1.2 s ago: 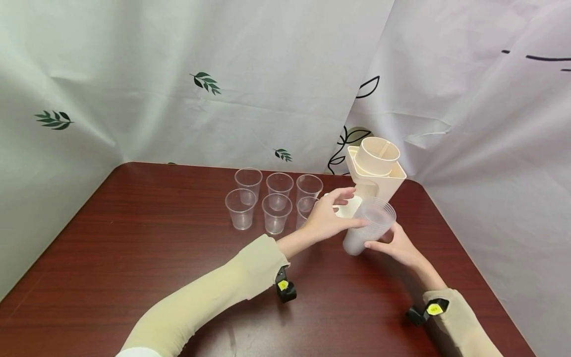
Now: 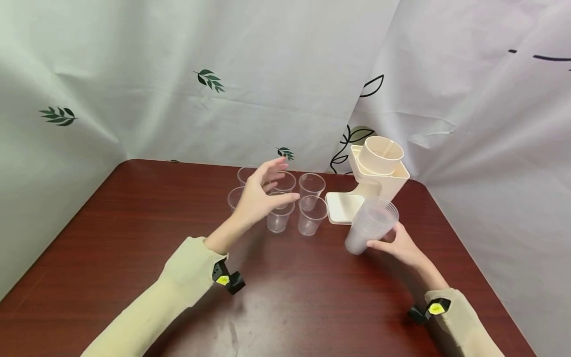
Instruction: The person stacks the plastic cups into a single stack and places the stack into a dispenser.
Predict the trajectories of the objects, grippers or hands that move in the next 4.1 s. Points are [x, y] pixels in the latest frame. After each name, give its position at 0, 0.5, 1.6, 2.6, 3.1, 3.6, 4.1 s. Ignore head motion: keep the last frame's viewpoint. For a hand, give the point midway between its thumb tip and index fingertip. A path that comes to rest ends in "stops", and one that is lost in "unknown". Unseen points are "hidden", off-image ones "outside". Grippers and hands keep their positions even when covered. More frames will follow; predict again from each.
clear plastic cup: [236, 200] [236, 200] [236, 200] [246, 206] [247, 207] stops
left hand: [287, 175] [255, 173] [228, 190] [238, 202] [238, 206] stops

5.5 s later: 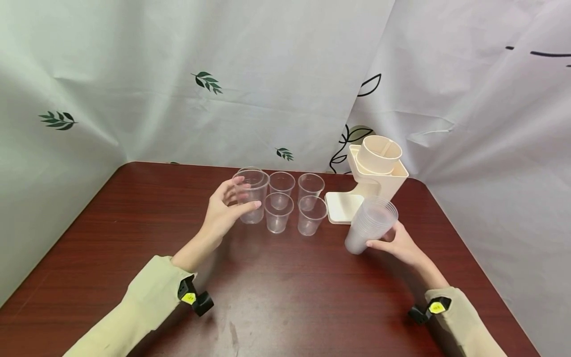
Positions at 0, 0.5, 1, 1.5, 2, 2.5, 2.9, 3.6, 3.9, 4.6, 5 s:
clear plastic cup: [251, 195] [266, 193] [288, 191] [306, 192] [321, 188] [334, 185] [349, 182] [368, 183] [376, 184] [384, 193] [384, 201]
left hand: [246, 191] [262, 188] [284, 186] [303, 187] [318, 183] [333, 182] [346, 175] [366, 175] [374, 176] [382, 188] [381, 194]

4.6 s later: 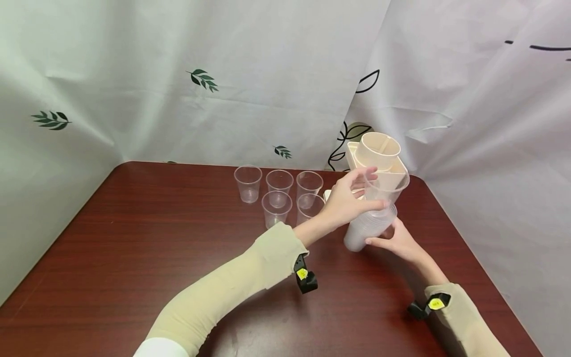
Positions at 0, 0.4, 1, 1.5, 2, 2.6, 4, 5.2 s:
clear plastic cup: [383, 190] [382, 199] [380, 206] [378, 211] stops
left hand: [381, 185] [379, 192] [378, 201] [379, 203] [377, 203] [375, 203] [297, 175] [230, 181]

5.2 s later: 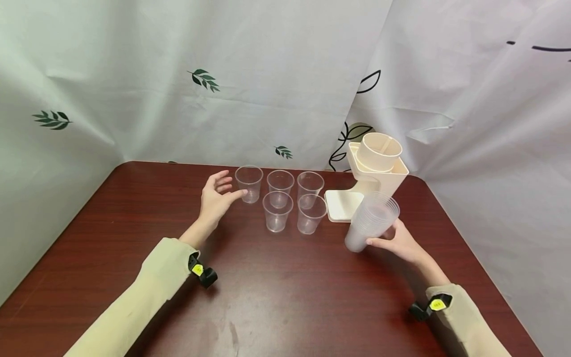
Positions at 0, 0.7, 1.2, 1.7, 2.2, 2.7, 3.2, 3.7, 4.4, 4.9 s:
clear plastic cup: [250, 183] [250, 184] [251, 185] [247, 188] [242, 183] [251, 173] [267, 165] [286, 164] [322, 164] [346, 167]
left hand: [230, 181] [240, 179] [245, 181] [241, 184] [236, 176] [247, 168] [259, 156] [282, 156] [319, 157] [345, 160]

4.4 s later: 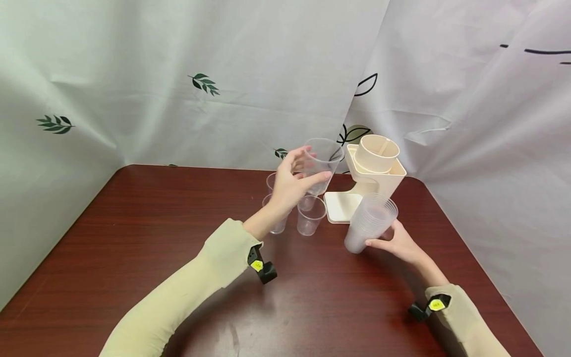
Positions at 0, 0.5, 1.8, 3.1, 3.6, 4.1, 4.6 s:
clear plastic cup: [320, 166] [344, 168] [387, 182] [382, 206] [380, 210] [378, 213] [377, 215]
left hand: [317, 158] [343, 162] [383, 177] [378, 198] stops

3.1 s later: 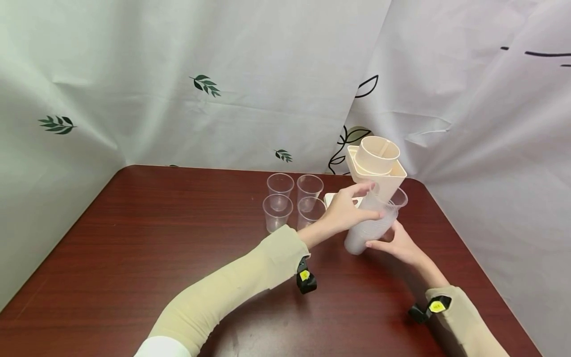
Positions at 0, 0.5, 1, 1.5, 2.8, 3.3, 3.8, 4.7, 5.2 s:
left hand: [378, 199] [379, 201] [378, 204] [377, 203] [313, 191] [278, 190] [267, 202] [273, 212] [273, 210]

